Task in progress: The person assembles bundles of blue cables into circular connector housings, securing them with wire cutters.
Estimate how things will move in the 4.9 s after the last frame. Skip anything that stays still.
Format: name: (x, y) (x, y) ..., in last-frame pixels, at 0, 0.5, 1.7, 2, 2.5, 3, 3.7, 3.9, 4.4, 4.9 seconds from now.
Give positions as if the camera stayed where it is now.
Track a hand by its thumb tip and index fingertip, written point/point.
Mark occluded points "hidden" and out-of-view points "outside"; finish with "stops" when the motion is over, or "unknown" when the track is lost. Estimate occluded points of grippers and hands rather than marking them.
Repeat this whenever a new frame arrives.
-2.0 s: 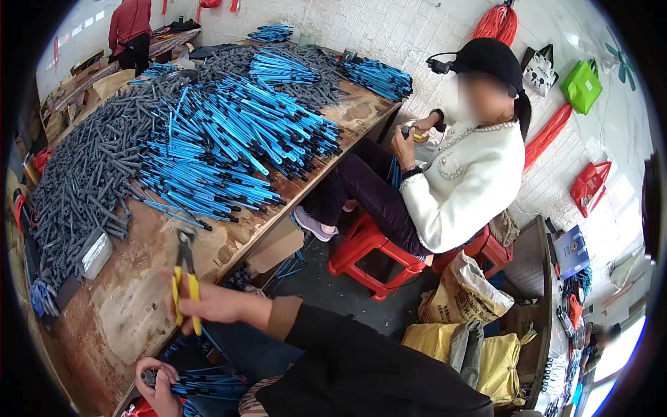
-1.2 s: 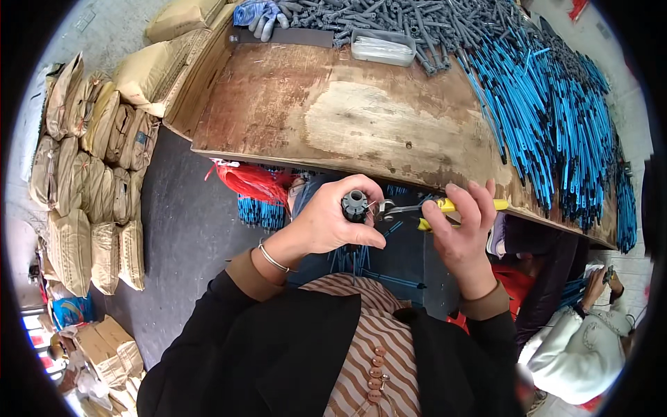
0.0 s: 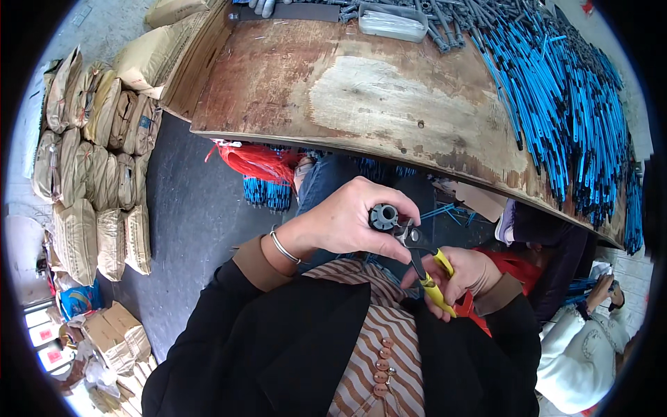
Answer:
yellow-handled wire cutters: (427, 263) (424, 258) (436, 256) (435, 227) (441, 228) (445, 227) (441, 223) (438, 223) (485, 223) (447, 200)
bundle of blue ribs with black tips: (382, 224) (377, 222) (387, 224) (378, 244) (382, 248) (378, 244) (374, 240) (373, 237) (371, 229) (364, 228)
left hand: (399, 262)/(412, 217) (396, 251)/(409, 213) (409, 254)/(421, 218) (412, 238)/(412, 204) (415, 237)/(415, 207) (414, 228)/(411, 205) (406, 224)/(403, 202) (411, 220)/(404, 196) (403, 215)/(410, 160) (388, 217)/(384, 179)
right hand: (443, 296)/(418, 263) (453, 303)/(420, 271) (467, 305)/(433, 267) (456, 276)/(447, 209) (466, 251)/(455, 212) (462, 252)/(456, 244) (454, 249)/(455, 253) (450, 255)/(452, 258) (436, 245)/(439, 205) (461, 206)/(457, 182)

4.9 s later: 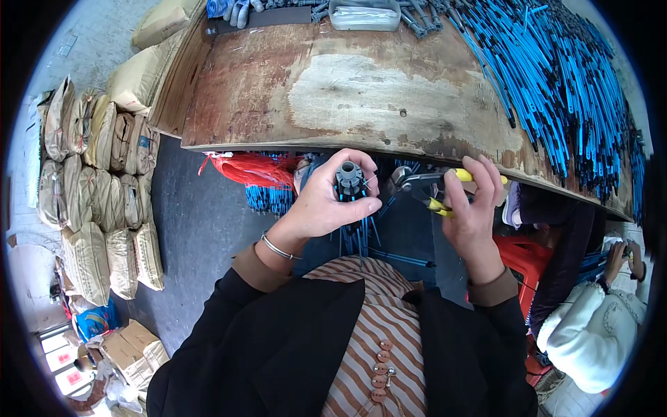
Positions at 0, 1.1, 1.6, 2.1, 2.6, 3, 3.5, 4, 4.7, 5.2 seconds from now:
yellow-handled wire cutters: (441, 188) (416, 241) (418, 234) (425, 247) (433, 235) (421, 238) (410, 227) (386, 236) (370, 235) (359, 217)
bundle of blue ribs with black tips: (354, 223) (359, 214) (356, 210) (365, 217) (370, 221) (358, 244) (352, 240) (347, 243) (333, 234) (328, 229)
left hand: (378, 211)/(371, 171) (385, 250)/(391, 210) (381, 248)/(387, 211) (388, 252)/(394, 219) (394, 242)/(393, 214) (384, 234)/(381, 211) (375, 225)/(373, 201) (343, 245)/(341, 208) (329, 235)/(326, 201) (321, 220)/(324, 190)
right hand: (457, 192)/(448, 167) (433, 276)/(409, 229) (437, 284)/(412, 240) (447, 294)/(412, 256) (471, 261)/(444, 211) (421, 257)/(425, 242) (429, 244)/(435, 224) (403, 259)/(405, 235) (397, 258)/(396, 232) (386, 244)/(389, 219)

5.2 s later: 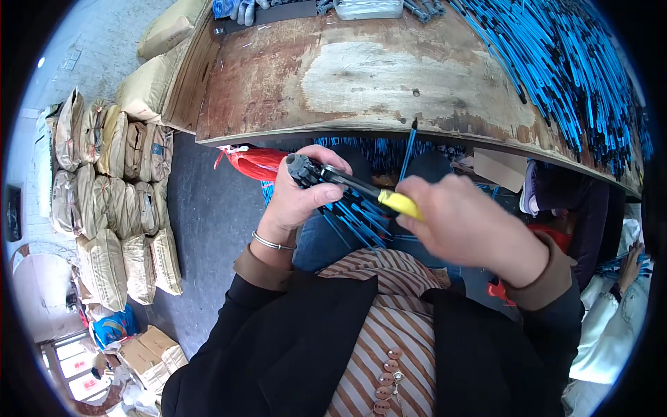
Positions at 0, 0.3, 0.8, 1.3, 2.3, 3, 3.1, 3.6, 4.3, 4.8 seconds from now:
yellow-handled wire cutters: (380, 195) (460, 67) (459, 82) stops
bundle of blue ribs with black tips: (349, 208) (339, 209) (307, 221) (304, 200) (405, 205) (413, 238) (426, 247) (413, 232) (413, 226) (412, 232)
left hand: (343, 198)/(344, 169) (317, 180)/(321, 157) (254, 207)/(260, 185) (182, 185)/(192, 170) (333, 151)/(360, 150) (359, 200)/(350, 175) (365, 210)/(366, 182) (405, 231)/(405, 198) (395, 226)/(393, 218) (391, 231)/(392, 226)
right hand: (409, 222)/(410, 196) (469, 94)/(485, 74) (358, 204)/(358, 168) (443, 174)/(448, 150) (393, 232)/(408, 160) (422, 261)/(413, 225) (440, 269)/(430, 232) (421, 248)/(404, 204) (413, 247)/(440, 171) (405, 240)/(433, 178)

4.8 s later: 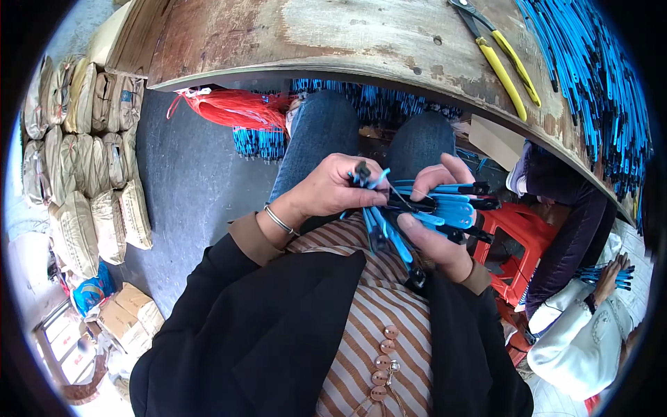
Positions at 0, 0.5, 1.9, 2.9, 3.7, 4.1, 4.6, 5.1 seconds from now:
bundle of blue ribs with black tips: (406, 212) (375, 214) (410, 198) (404, 184) (391, 191) (377, 190) (383, 191) (374, 199)
left hand: (379, 205)/(381, 198) (348, 166)/(351, 156) (393, 171)/(383, 178) (389, 158)/(391, 149) (383, 212)/(386, 185) (368, 197)/(373, 187) (375, 207)/(376, 193) (361, 207)/(369, 192)
right hand: (397, 221)/(444, 152) (411, 272)/(417, 203) (410, 189)/(436, 168) (398, 173)/(429, 152) (401, 214)/(399, 185) (392, 205)/(399, 177) (392, 208)/(398, 190) (426, 229)/(470, 130)

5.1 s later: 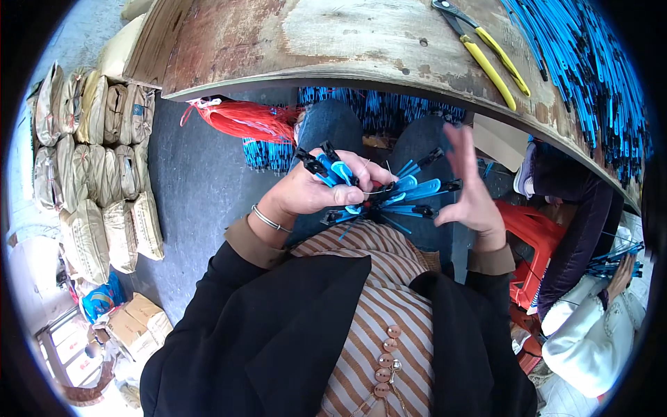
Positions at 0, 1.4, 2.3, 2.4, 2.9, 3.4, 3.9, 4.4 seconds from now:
bundle of blue ribs with black tips: (373, 193) (366, 210) (389, 170) (388, 169) (375, 173) (356, 193) (358, 192) (349, 182)
gray notched circular connector: hidden hidden hidden hidden (366, 65) (362, 163) (364, 171) (359, 161)
left hand: (361, 200)/(369, 187) (355, 183)/(369, 162) outside outside (364, 82)/(391, 47) (348, 175)/(371, 127) (348, 172)/(370, 142) (326, 155)/(362, 138)
right hand: (427, 223)/(464, 125) (371, 219)/(385, 206) (391, 188)/(378, 169) (393, 185)/(378, 167) (385, 186)/(376, 163) (365, 202)/(377, 182) (365, 200)/(373, 170) (359, 189)/(369, 164)

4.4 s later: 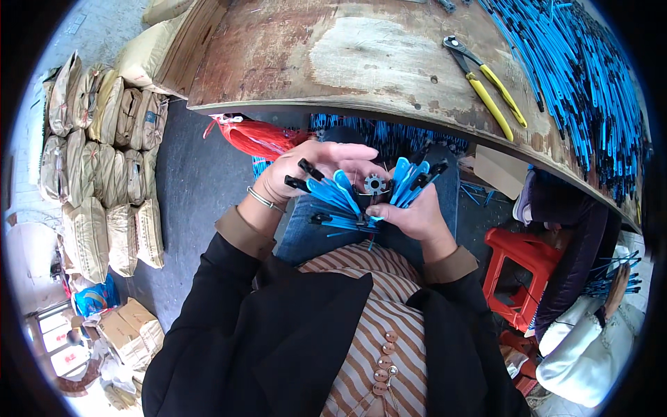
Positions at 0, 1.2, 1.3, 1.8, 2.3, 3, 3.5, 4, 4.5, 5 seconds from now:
bundle of blue ribs with black tips: (363, 203) (400, 219) (401, 222) (402, 231) (398, 232) (396, 247) (379, 214) (374, 195) (382, 194) (382, 194)
gray notched circular connector: (374, 185) (395, 201) (397, 204) (400, 216) (401, 217) (391, 238) (379, 204) (374, 192) (382, 197) (382, 195)
left hand: (346, 177)/(378, 164) (392, 217)/(399, 195) (391, 218)/(400, 195) (391, 227)/(405, 203) (395, 231)/(404, 201) (383, 239)/(428, 188) (363, 227)/(372, 193) (378, 206)/(362, 179) (380, 213)/(371, 188) (384, 215)/(375, 183)
right hand: (370, 211)/(380, 189) (415, 233)/(414, 217) (410, 228)/(410, 210) (405, 226)/(412, 200) (406, 235)/(411, 211) (397, 252)/(368, 205) (377, 225)/(382, 179) (385, 205)/(407, 167) (381, 214)/(382, 191) (386, 211)/(387, 189)

